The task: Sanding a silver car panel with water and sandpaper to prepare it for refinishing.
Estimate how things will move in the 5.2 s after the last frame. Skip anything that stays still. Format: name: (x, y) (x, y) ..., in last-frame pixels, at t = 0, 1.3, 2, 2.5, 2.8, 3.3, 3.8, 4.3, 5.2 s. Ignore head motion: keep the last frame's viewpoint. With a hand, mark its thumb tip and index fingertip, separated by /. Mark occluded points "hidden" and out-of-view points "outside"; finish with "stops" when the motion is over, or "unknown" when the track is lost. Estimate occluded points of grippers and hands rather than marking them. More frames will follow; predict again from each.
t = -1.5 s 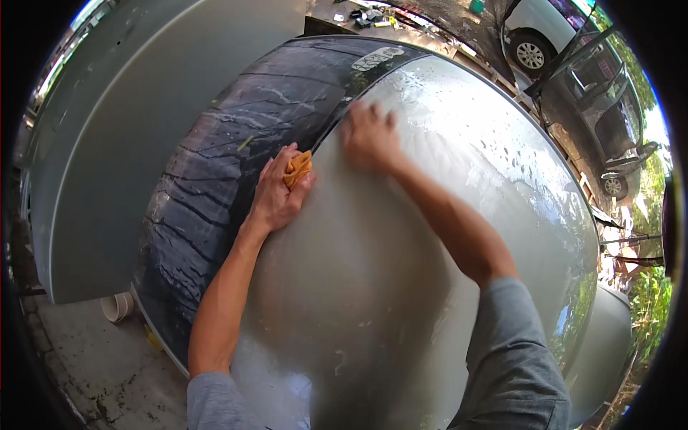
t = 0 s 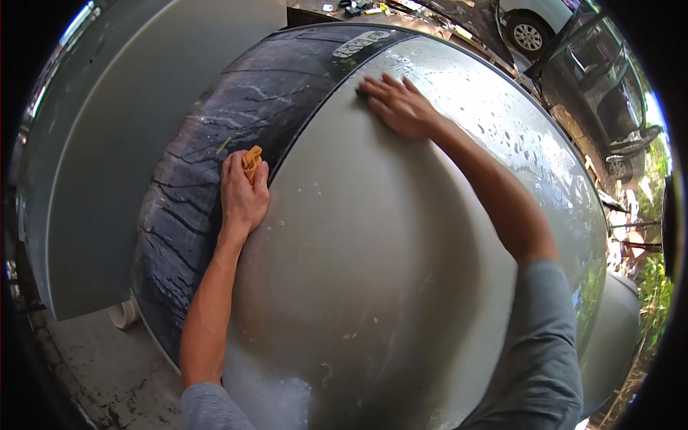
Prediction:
orange cloth: (252, 162) (258, 162) (252, 161) (280, 201) (237, 228) (213, 219) (226, 218) (219, 219) (209, 229)
dark sandpaper sheet: (368, 97) (375, 88) (307, 136) (297, 166) (274, 200) (261, 223) (270, 249) (272, 239) (289, 181)
left hand: (263, 165)/(250, 157) (268, 165)/(256, 153) (261, 165)/(249, 157) (280, 204)/(285, 194) (244, 237)/(233, 215) (221, 224)/(202, 216) (235, 224)/(215, 214) (227, 223)/(209, 214) (218, 229)/(202, 218)
right hand: (371, 102)/(363, 81) (372, 89)/(369, 72) (305, 153)/(311, 122) (290, 176)/(293, 139) (277, 211)/(286, 173) (264, 240)/(263, 203) (272, 264)/(272, 229) (274, 255)/(275, 218) (285, 196)/(292, 161)

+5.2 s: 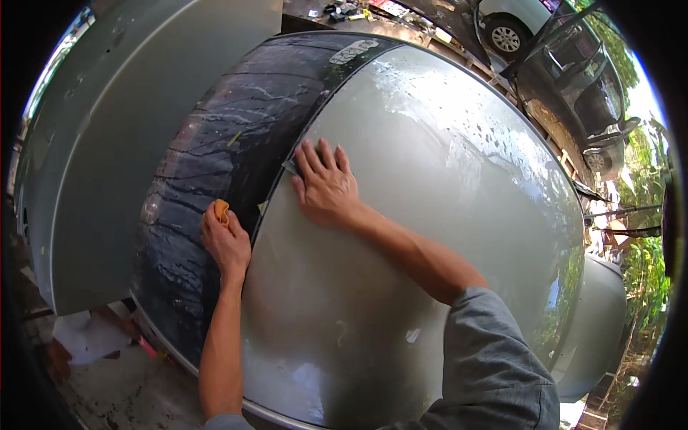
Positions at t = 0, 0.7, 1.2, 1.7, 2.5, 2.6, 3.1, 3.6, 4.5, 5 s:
orange cloth: (221, 212) (215, 217) (211, 212) (207, 217) (215, 211) (226, 204) (226, 202) (221, 208) (221, 204) (212, 209)
dark sandpaper sheet: (298, 167) (333, 103) (366, 93) (385, 104) (386, 140) (358, 102) (331, 135) (339, 203) (372, 207) (433, 193)
left hand: (230, 212)/(214, 202) (223, 216)/(208, 207) (221, 212)/(208, 204) (215, 214)/(204, 208) (226, 210)/(215, 206) (236, 204)/(224, 199) (235, 207)/(223, 203) (232, 207)/(219, 206) (229, 204)/(217, 202) (221, 210)/(209, 205)
right hand: (295, 180)/(300, 149) (330, 110)/(337, 90) (367, 97)/(363, 80) (389, 110)/(382, 91) (394, 150)/(381, 123) (357, 110)/(351, 90) (336, 150)/(328, 124) (348, 217)/(336, 185) (379, 222)/(369, 189) (437, 208)/(429, 178)

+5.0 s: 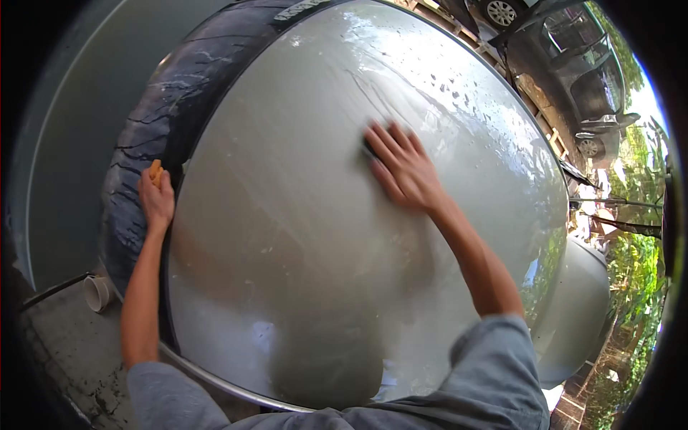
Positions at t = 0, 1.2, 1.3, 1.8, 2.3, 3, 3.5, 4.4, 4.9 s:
orange cloth: (156, 172) (327, 117) (317, 121) (151, 184) (152, 182) (153, 180) (158, 174) (156, 179) (151, 181)
dark sandpaper sheet: (373, 148) (314, 169) (313, 170) (303, 78) (290, 62) (237, 118) (205, 181) hidden hidden
left hand: (164, 172)/(155, 169) (311, 117)/(296, 116) (305, 124)/(291, 122) (163, 180)/(152, 166) unknown
right hand: (377, 165)/(370, 131) (293, 170)/(288, 137) (285, 178)/(279, 146) (306, 77)/(311, 57) (292, 51)/(302, 36) (250, 108)/(255, 83) (207, 191)/(206, 158) (272, 67)/(288, 47) (292, 45)/(305, 30)

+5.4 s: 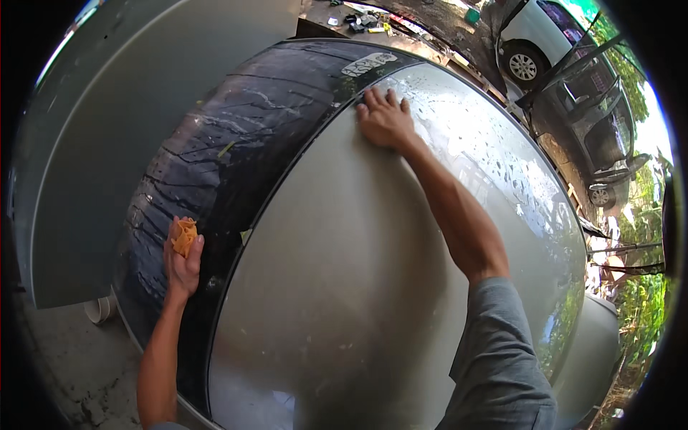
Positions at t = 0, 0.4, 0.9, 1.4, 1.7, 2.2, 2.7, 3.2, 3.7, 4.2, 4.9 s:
orange cloth: (185, 235) (187, 234) (186, 233) (180, 240) (187, 231) (188, 232) (186, 239) (192, 222) (182, 236) (194, 226) (176, 237)
dark sandpaper sheet: hidden hidden hidden (317, 144) (344, 130) (386, 110) (332, 133) (280, 195) (298, 273) (369, 151) (438, 260)
left hand: (195, 242)/(183, 224) (199, 239)/(187, 221) (200, 237)/(184, 218) (195, 239)/(181, 221) (197, 236)/(185, 219) (199, 233)/(185, 215) (200, 239)/(185, 222) (201, 225)/(183, 211) (197, 236)/(178, 219) (203, 231)/(185, 213) (188, 239)/(175, 221)
right hand: (358, 116)/(362, 98) (345, 120)/(354, 99) (308, 171)/(315, 142) (323, 139)/(332, 116) (355, 108)/(364, 92) (393, 120)/(393, 101) (333, 143)/(342, 120) (267, 241)/(273, 202) (303, 264)/(298, 225) (364, 191)/(361, 158) (431, 256)/(427, 220)

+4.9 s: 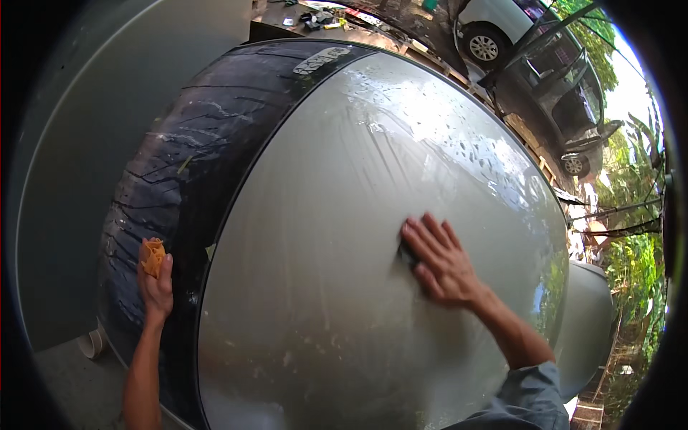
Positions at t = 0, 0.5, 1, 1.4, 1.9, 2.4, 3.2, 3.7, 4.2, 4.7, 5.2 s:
orange cloth: (154, 257) (154, 258) (160, 256) (164, 243) (165, 245) (160, 246) (145, 250) (142, 252) (161, 248) (163, 242) (160, 248)
dark sandpaper sheet: (413, 250) (385, 147) (286, 131) (255, 186) (266, 233) (305, 219) (386, 240) (465, 212) (319, 108) (280, 167) (330, 138)
left hand: (165, 258)/(152, 241) (165, 259)/(155, 242) (172, 256)/(156, 240) (175, 247)/(157, 232) (176, 245)/(160, 230) (172, 247)/(156, 234) (159, 248)/(159, 247) (159, 257)/(153, 248) (172, 252)/(159, 237) (177, 245)/(159, 230) (171, 251)/(158, 237)
right hand: (405, 248)/(396, 211) (383, 152)/(375, 125) (295, 122)/(306, 101) (240, 236)/(242, 197) (269, 239)/(264, 203) (313, 257)/(309, 218) (391, 262)/(394, 225) (445, 205)/(435, 175) (304, 120)/(310, 99) (276, 182)/(278, 151) (323, 166)/(324, 138)

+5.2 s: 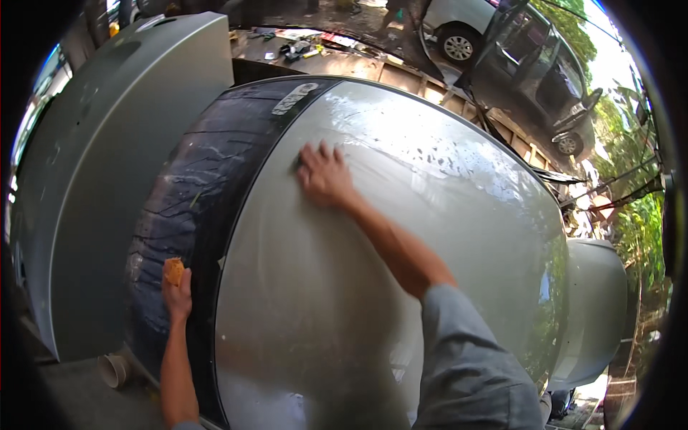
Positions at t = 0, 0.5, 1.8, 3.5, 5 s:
orange cloth: (174, 271) (167, 276) (250, 360) (513, 378) hidden
dark sandpaper sheet: (304, 163) (330, 172) (451, 344) hidden hidden
left hand: (184, 272)/(172, 262) (178, 274)/(172, 268) (264, 365)/(236, 346) (507, 385)/(515, 375) outside
right hand: (301, 186)/(300, 163) (334, 193)/(328, 168) (415, 369)/(425, 345) unknown

